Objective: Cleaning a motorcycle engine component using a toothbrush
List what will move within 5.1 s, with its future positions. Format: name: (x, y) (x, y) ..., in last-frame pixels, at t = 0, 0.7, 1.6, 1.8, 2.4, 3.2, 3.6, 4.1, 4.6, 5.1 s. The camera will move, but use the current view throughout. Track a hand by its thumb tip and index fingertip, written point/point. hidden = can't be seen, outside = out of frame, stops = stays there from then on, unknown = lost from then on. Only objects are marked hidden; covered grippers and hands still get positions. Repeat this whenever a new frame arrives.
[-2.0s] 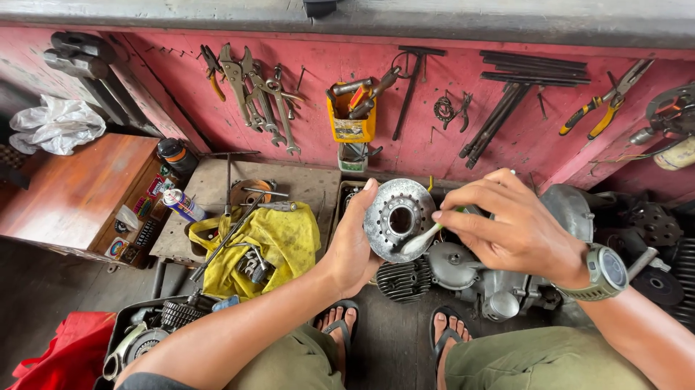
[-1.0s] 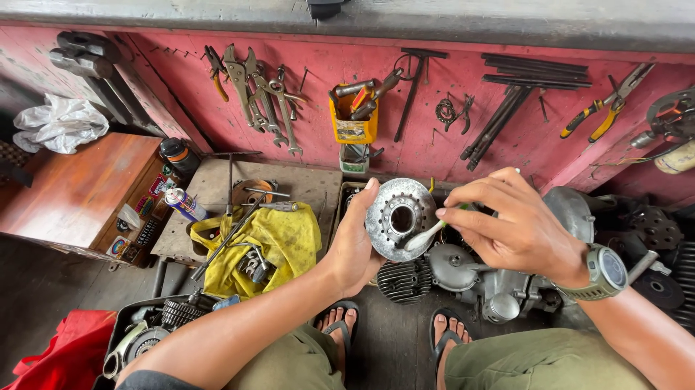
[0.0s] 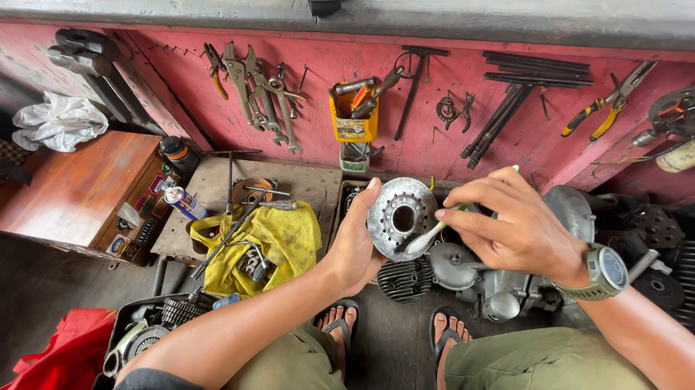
left hand: (375, 182)/(421, 192) (380, 185)/(423, 196) (379, 185)/(419, 201) (380, 184)/(420, 203) (381, 184)/(424, 203) (384, 185)/(424, 204) (385, 185)/(425, 202) (389, 191)/(420, 194) stops

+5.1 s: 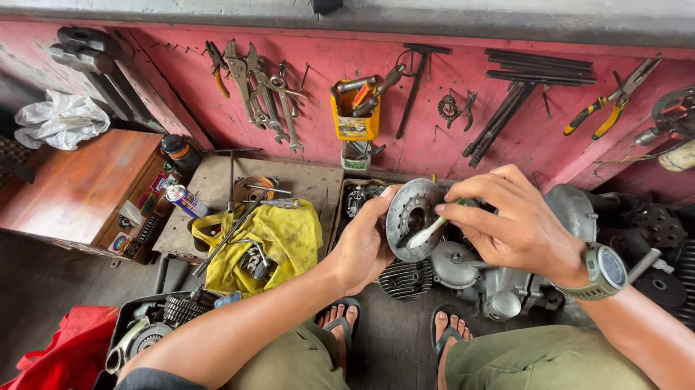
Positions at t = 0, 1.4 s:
left hand: (391, 194)/(420, 194) (399, 197)/(435, 197)

